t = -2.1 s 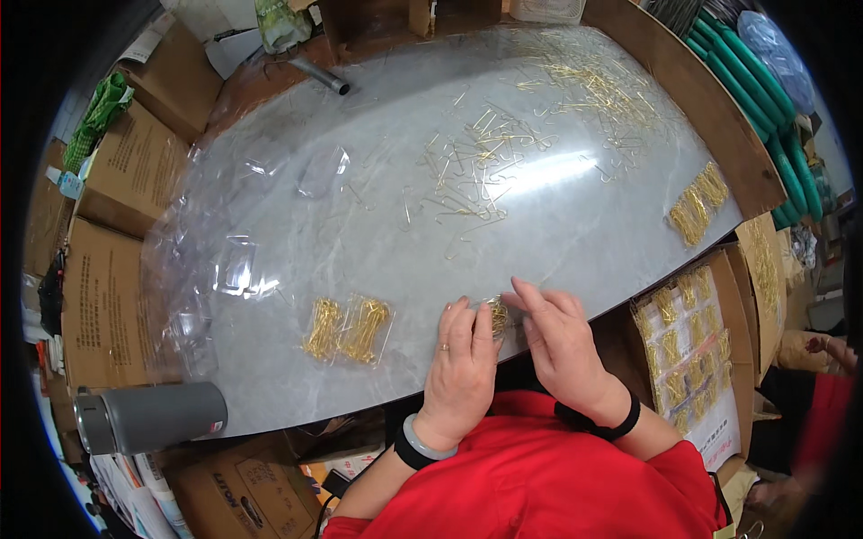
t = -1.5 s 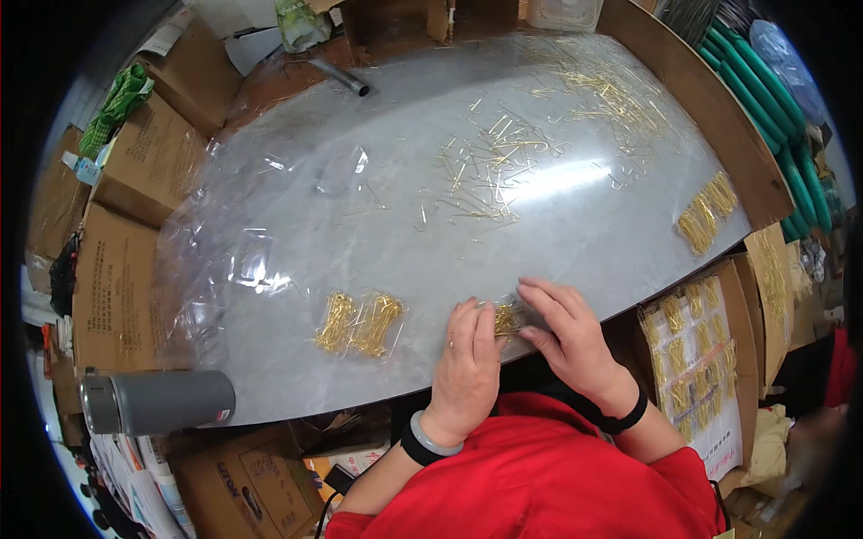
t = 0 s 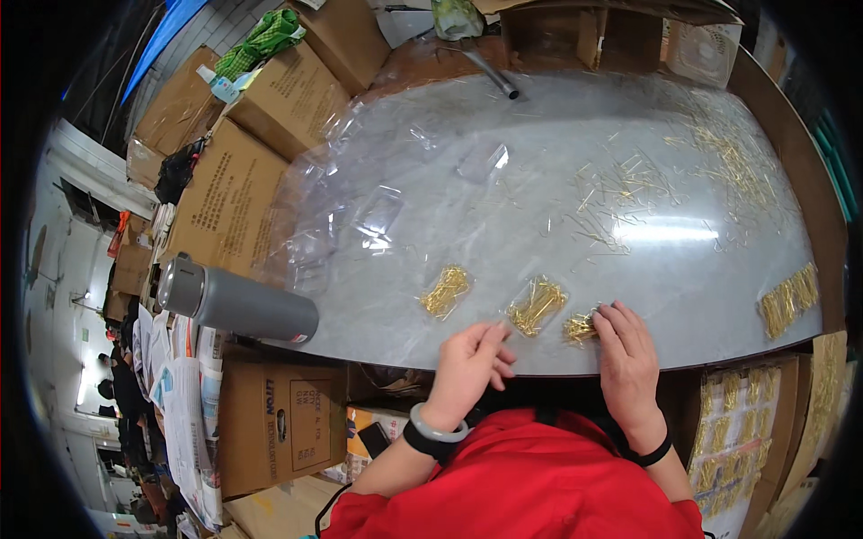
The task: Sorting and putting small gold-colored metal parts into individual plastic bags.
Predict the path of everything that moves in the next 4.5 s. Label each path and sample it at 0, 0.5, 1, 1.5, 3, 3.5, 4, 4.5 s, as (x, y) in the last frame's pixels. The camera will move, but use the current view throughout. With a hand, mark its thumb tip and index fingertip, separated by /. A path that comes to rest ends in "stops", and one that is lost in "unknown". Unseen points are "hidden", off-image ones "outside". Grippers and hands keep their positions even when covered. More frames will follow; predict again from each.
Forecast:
clear plastic tray of gold hooks: (537, 306) (541, 306) (536, 305) (531, 417) (549, 348) stops
left hand: (503, 329)/(511, 335) (420, 309)/(422, 327) (511, 323)/(513, 336) (503, 410)/(506, 421) (538, 365)/(527, 307) (542, 365)/(545, 327) (545, 367)/(549, 330) (545, 365)/(542, 332)
right hand: (611, 342)/(600, 317) (610, 343)/(602, 321) (611, 340)/(609, 319) (603, 345)/(599, 323) (577, 358)/(580, 318) (575, 358)/(581, 329) (591, 341)/(596, 322) (576, 342)/(583, 326)

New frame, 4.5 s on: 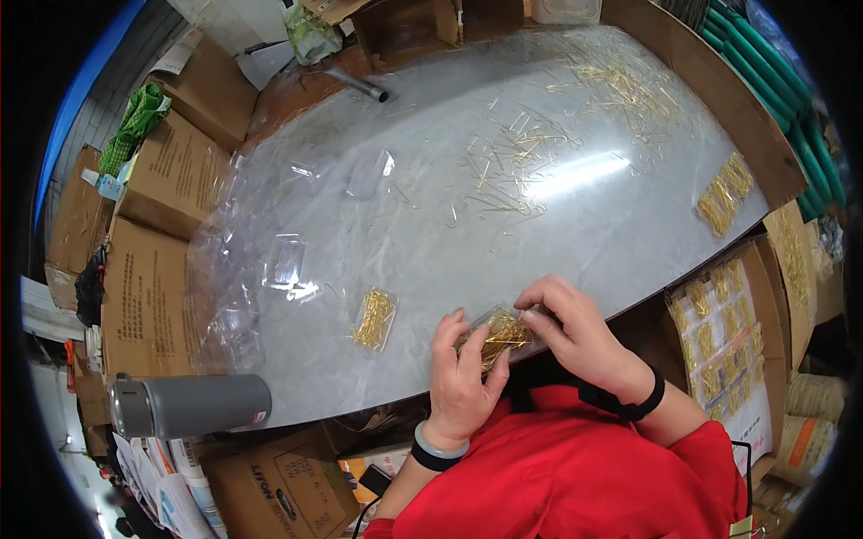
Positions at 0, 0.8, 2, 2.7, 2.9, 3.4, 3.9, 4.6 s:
clear plastic tray of gold hooks: (498, 337) (497, 333) (493, 330) (482, 323) (474, 320) (509, 299) (519, 297) (520, 298)
left hand: (502, 353)/(484, 323) (502, 349)/(483, 315) (499, 346)/(484, 316) (479, 340)/(454, 310) (466, 329)/(435, 300) (525, 334)/(493, 290) (524, 329)/(510, 285) (524, 327)/(498, 280)
right hand: (523, 319)/(523, 301) (530, 320)/(533, 307) (526, 320)/(526, 303) (497, 312)/(492, 289) (491, 292)/(492, 281) (557, 317)/(554, 314) (541, 258)/(546, 258) (528, 324)/(543, 258)

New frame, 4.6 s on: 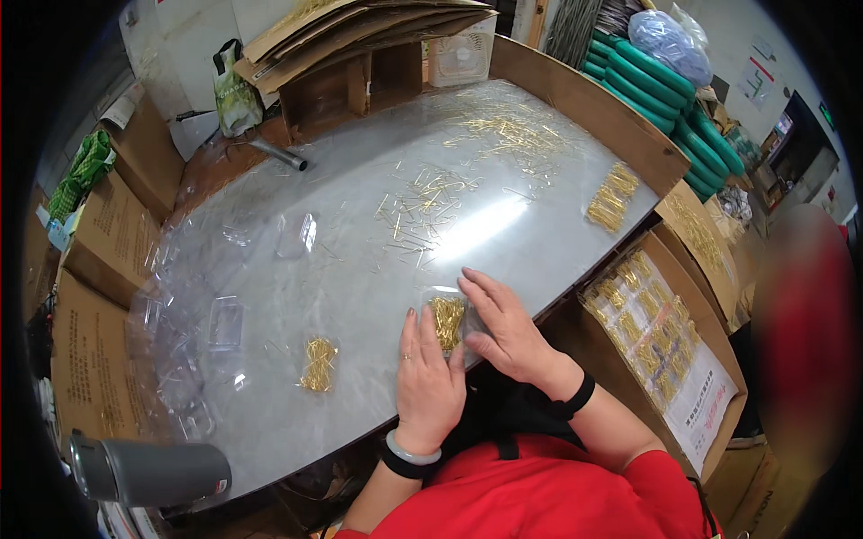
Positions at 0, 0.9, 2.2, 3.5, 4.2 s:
clear plastic tray of gold hooks: (446, 323) (488, 276) (474, 279) (437, 310) (486, 303)
left hand: (456, 348)/(424, 309) (418, 335)/(416, 307) (460, 348)/(425, 317) (454, 338)/(405, 299) (501, 335)/(458, 292)
right hand: (459, 342)/(459, 283) (478, 292)/(485, 255) (462, 299)/(468, 260) (438, 323)/(439, 278) (498, 318)/(502, 277)

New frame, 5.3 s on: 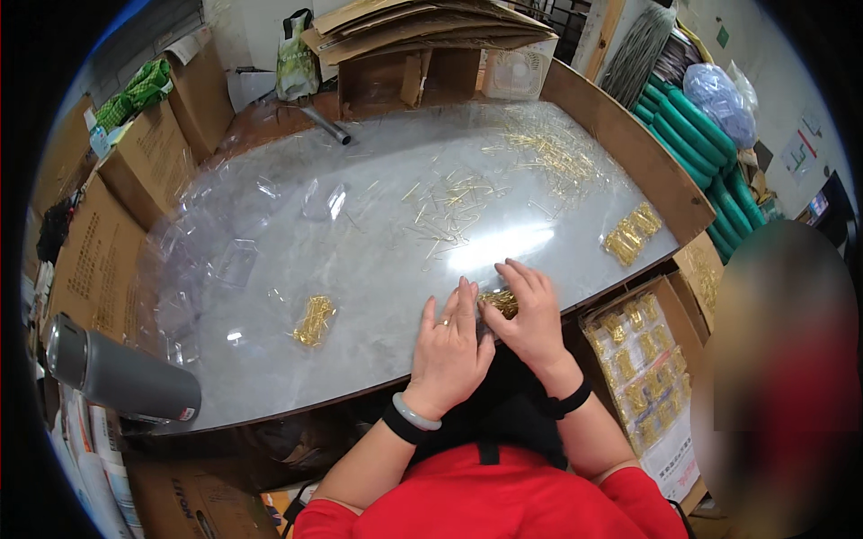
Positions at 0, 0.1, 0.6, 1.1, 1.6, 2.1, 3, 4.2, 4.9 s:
clear plastic tray of gold hooks: (496, 305) (499, 303) (496, 307) (492, 302) (494, 295) (486, 288) (460, 306) (457, 315) (461, 313)
left hand: (486, 335)/(459, 277) (488, 336)/(461, 277) (493, 346)/(465, 282) (484, 351)/(463, 288) (532, 378)/(537, 369) (509, 363)/(521, 308) (475, 331)/(445, 282) (462, 329)/(422, 284) (472, 336)/(442, 285)
right hand: (488, 304)/(501, 266) (488, 305)/(498, 267) (485, 303)/(499, 266) (479, 331)/(497, 281) (481, 315)/(491, 274) (474, 307)/(490, 261) (455, 327)/(466, 269) (493, 312)/(496, 307) (478, 293)/(476, 289)

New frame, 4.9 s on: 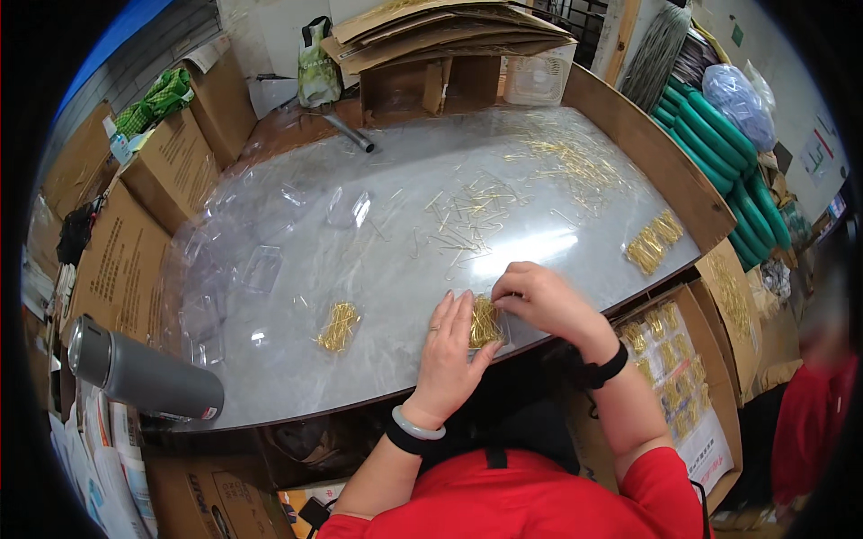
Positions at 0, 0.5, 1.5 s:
left hand: (494, 343)/(465, 293) (494, 337)/(464, 289) (479, 334)/(456, 294)
right hand: (501, 301)/(499, 296) (493, 282)/(497, 279) (499, 288)/(491, 260)

